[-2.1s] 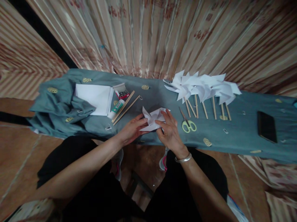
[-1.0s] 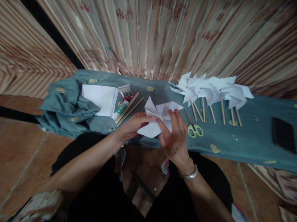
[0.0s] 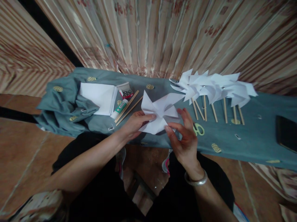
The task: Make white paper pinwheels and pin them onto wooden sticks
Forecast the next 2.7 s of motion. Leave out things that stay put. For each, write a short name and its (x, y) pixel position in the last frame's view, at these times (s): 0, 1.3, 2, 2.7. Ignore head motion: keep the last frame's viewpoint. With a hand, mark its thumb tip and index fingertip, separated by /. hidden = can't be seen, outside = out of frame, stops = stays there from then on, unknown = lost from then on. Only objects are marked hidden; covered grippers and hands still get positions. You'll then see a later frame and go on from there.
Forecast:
white paper pinwheel: (160, 115) (163, 117) (162, 115) (141, 88)
left hand: (159, 117)/(160, 114) (164, 121)/(163, 114) (163, 119)/(161, 115) (143, 91)/(139, 88)
right hand: (168, 129)/(166, 127) (168, 126)/(167, 127) (167, 125)/(167, 125) (175, 114)/(174, 113)

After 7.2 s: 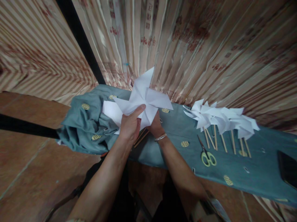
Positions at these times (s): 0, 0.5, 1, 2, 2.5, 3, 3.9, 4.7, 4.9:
white paper pinwheel: (145, 101) (145, 101) (146, 100) (174, 115) (187, 126) (189, 129) stops
left hand: (147, 105)/(140, 96) (147, 105)/(138, 94) (149, 103)/(139, 91) (177, 116)/(170, 112) (189, 129)/(183, 127) (194, 134)/(186, 129) (194, 135)/(185, 130) stops

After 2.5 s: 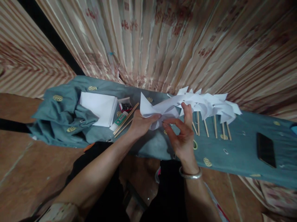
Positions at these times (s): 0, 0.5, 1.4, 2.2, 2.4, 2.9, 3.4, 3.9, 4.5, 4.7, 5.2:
white paper pinwheel: (161, 112) (162, 114) (161, 115) (162, 115) (162, 115) (161, 116) (163, 118) (165, 121) stops
left hand: (162, 115)/(157, 113) (165, 119)/(160, 115) (164, 120)/(159, 116) (164, 122)/(160, 118) (165, 121)/(159, 118) (165, 121)/(160, 117) (167, 123)/(160, 119) (166, 125)/(161, 122) (165, 124)/(160, 122) stops
right hand: (165, 125)/(164, 125) (165, 124)/(164, 124) (166, 123)/(165, 124) (164, 123)/(165, 125) (164, 123)/(164, 124) (166, 123)/(168, 121) (166, 125)/(182, 106) (166, 128)/(179, 106) stops

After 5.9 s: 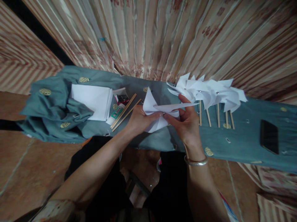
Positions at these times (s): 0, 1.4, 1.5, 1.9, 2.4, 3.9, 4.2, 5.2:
white paper pinwheel: (161, 111) (160, 113) (160, 112) (161, 112) (161, 113) (161, 125) (164, 128) (182, 146)
wooden stick: (127, 115) (127, 115) (127, 115) (127, 115) (127, 115) hidden (128, 113) (173, 139)
left hand: (162, 114)/(159, 113) (159, 115)/(157, 118) (160, 115)/(158, 116) (161, 117)/(161, 113) (161, 117)/(160, 115) (135, 106)/(140, 106) (133, 112)/(139, 106) (185, 122)/(181, 107)
right hand: (163, 114)/(178, 94) (162, 115)/(169, 101) (162, 115)/(170, 101) (163, 116)/(169, 103) (163, 116)/(172, 104) (164, 128)/(171, 113) unknown

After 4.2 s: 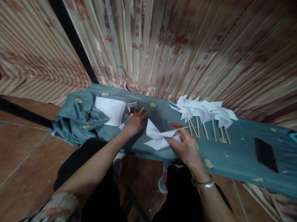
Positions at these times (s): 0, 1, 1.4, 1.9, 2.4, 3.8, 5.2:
white paper pinwheel: (168, 132) (182, 140) (178, 134) (172, 134) (173, 135) (164, 132) (162, 133)
wooden stick: (138, 121) (176, 128) (172, 127) (168, 126) (169, 128) (148, 146) (149, 153)
left hand: (142, 121)/(147, 117) (184, 122)/(181, 114) (178, 121)/(176, 119) (170, 129)/(171, 128) (170, 131)/(170, 131) (165, 136)/(162, 136) (158, 146)/(156, 149)

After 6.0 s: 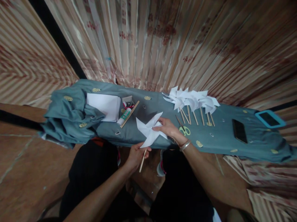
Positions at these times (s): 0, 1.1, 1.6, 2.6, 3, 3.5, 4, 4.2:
wooden stick: (145, 152) (150, 152) (150, 151) (150, 153) (151, 153) stops
left hand: (151, 147)/(151, 150) (152, 142)/(154, 147) (153, 142)/(155, 146) (153, 143)/(154, 146) (155, 142)/(155, 149) stops

